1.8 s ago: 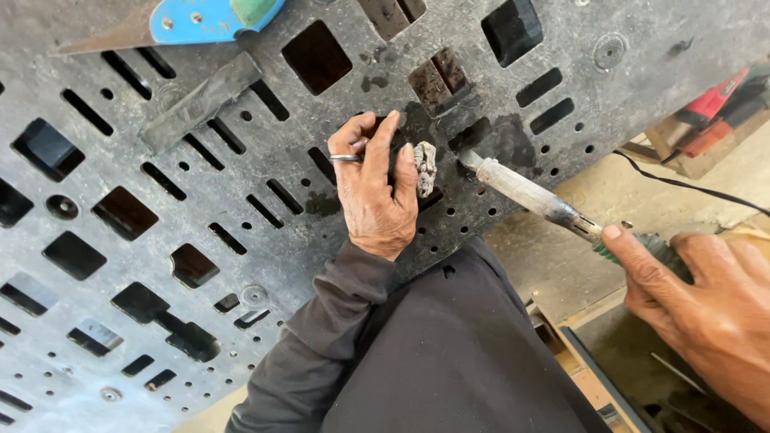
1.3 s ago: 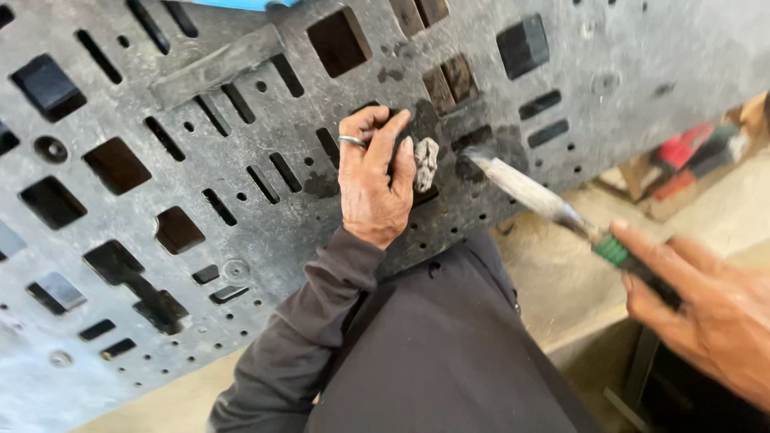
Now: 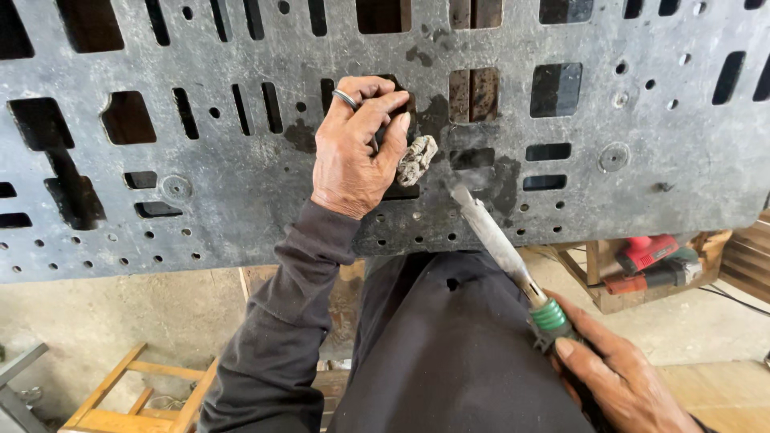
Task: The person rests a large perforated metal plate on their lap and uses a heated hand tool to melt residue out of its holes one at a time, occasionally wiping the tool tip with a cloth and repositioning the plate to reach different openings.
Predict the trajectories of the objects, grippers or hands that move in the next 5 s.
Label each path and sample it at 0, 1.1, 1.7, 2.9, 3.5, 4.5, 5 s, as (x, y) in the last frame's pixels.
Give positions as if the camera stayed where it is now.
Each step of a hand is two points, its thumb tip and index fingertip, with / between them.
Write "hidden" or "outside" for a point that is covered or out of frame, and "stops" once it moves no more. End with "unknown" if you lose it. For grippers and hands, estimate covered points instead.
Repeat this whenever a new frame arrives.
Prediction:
soldering iron with green and black handle: (525, 283) (507, 293) (501, 296) (518, 283) (532, 284) (567, 261) (577, 261)
small crumpled gray cloth: (415, 160) (415, 160) (415, 160) (415, 160) (420, 158) (458, 164) (475, 163)
left hand: (404, 116)/(403, 95) (405, 116)/(403, 97) (402, 117)/(401, 100) (405, 123)/(405, 105) (416, 142)/(417, 120) (455, 172)/(451, 160) (458, 171)/(467, 156)
right hand: (561, 337)/(553, 295) (546, 347)/(531, 304) (531, 344)/(518, 304) (539, 342)/(528, 300) (554, 342)/(544, 301) (589, 324)/(579, 275) (587, 328)/(587, 276)

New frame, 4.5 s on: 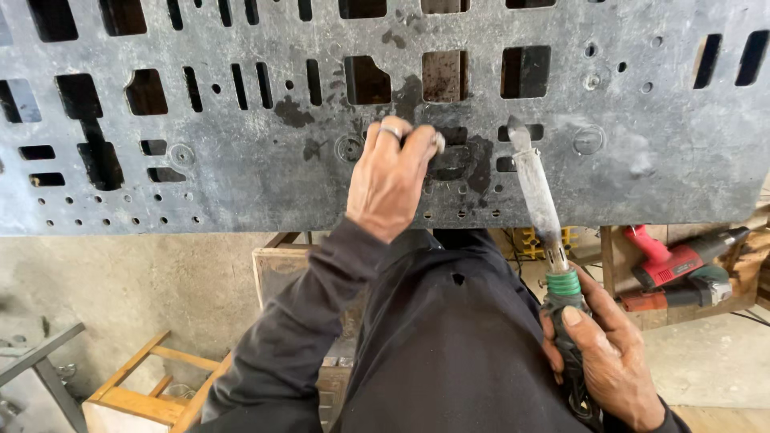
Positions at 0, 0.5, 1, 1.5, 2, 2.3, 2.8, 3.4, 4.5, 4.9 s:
soldering iron with green and black handle: (555, 253) (565, 253) (545, 287) (560, 262) (502, 296) (497, 291) (513, 279) (514, 283) (502, 257) (523, 260)
small crumpled gray cloth: (434, 143) (457, 146) (449, 132) (454, 133) (448, 130) (446, 131) (448, 130) (418, 126) (371, 146) (372, 146)
left hand: (434, 153)/(430, 140) (442, 155)/(450, 141) (444, 140)/(446, 116) (447, 146)/(449, 119) (440, 140)/(443, 115) (438, 141)/(441, 118) (440, 140)/(443, 118) (401, 135)/(401, 114) (363, 155)/(357, 133) (365, 153)/(361, 133)
right hand: (572, 315)/(568, 269) (570, 320)/(577, 270) (571, 377)/(579, 305) (610, 347)/(593, 280) (523, 368)/(531, 319) (514, 360)/(518, 315) (527, 351)/(532, 306) (533, 342)/(533, 299) (512, 339)/(525, 276) (543, 347)/(544, 282)

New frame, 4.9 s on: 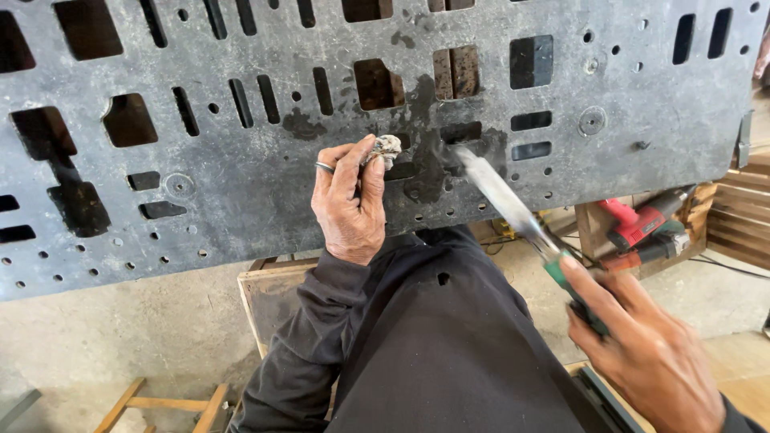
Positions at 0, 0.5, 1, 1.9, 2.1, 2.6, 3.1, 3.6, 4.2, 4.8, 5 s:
soldering iron with green and black handle: (541, 243) (536, 250) (565, 262) (535, 254) (512, 266) (519, 252) (571, 215) (523, 198) (532, 170) (335, 152) (286, 151)
small crumpled gray cloth: (385, 150) (406, 166) (407, 164) (405, 162) (400, 159) (397, 160) (392, 162) (387, 165) (389, 147) (307, 191) (224, 204)
left hand: (379, 159)/(373, 138) (398, 176)/(394, 156) (400, 175)/(396, 153) (396, 172)/(391, 151) (394, 169)/(389, 146) (402, 173)/(389, 136) (484, 154)/(487, 132) (389, 170)/(380, 157) (397, 164)/(376, 142) (298, 212)/(288, 188) (204, 225)/(205, 200)
right hand: (574, 322)/(568, 260) (577, 333)/(565, 270) (588, 343)/(594, 280) (566, 319)/(559, 273) (551, 330)/(541, 285) (543, 316)/(539, 268) (592, 289)/(591, 234) (567, 257)/(548, 208) (570, 230)/(556, 182) (357, 253)/(348, 188) (290, 241)/(303, 198)

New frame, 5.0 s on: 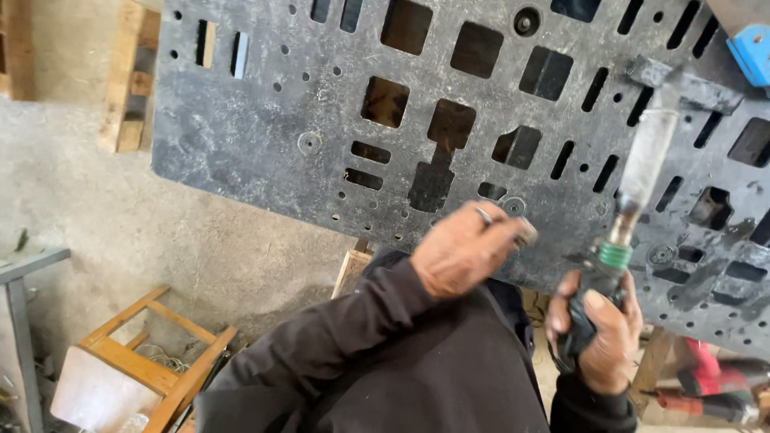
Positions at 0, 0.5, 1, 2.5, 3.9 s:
soldering iron with green and black handle: (623, 226) (570, 204) (682, 236) (553, 226) (448, 294)
small crumpled gray cloth: (523, 233) (330, 82) stops
left hand: (511, 245)/(523, 227) (338, 99)/(304, 59) (559, 191)/(574, 166) (410, 165)/(431, 135) (414, 172)/(438, 148)
right hand: (597, 298)/(595, 261) (535, 255)/(566, 219) (621, 275)/(651, 250) (497, 262)/(531, 241) (410, 340)/(457, 314)

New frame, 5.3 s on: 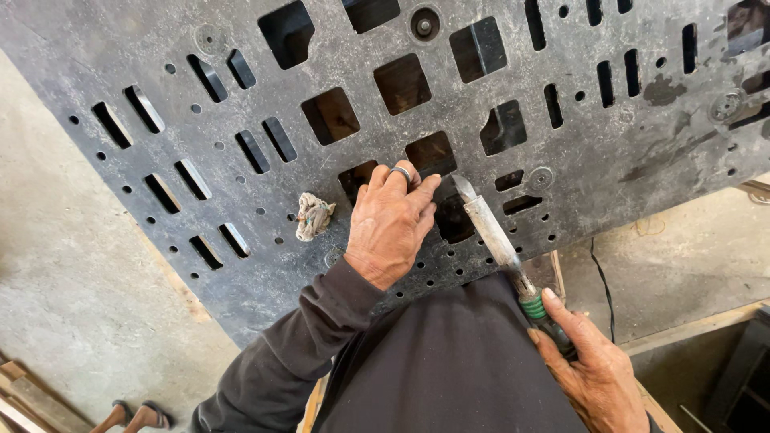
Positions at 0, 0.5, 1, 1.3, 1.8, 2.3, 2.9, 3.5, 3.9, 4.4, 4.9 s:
right hand: (534, 338)/(549, 288) (529, 337)/(545, 291) (530, 345)/(545, 297) (532, 343)/(549, 294) (533, 340)/(548, 294) (534, 337)/(550, 289) (541, 342)/(552, 302) (545, 327)/(560, 289) (533, 337)/(548, 293) stops

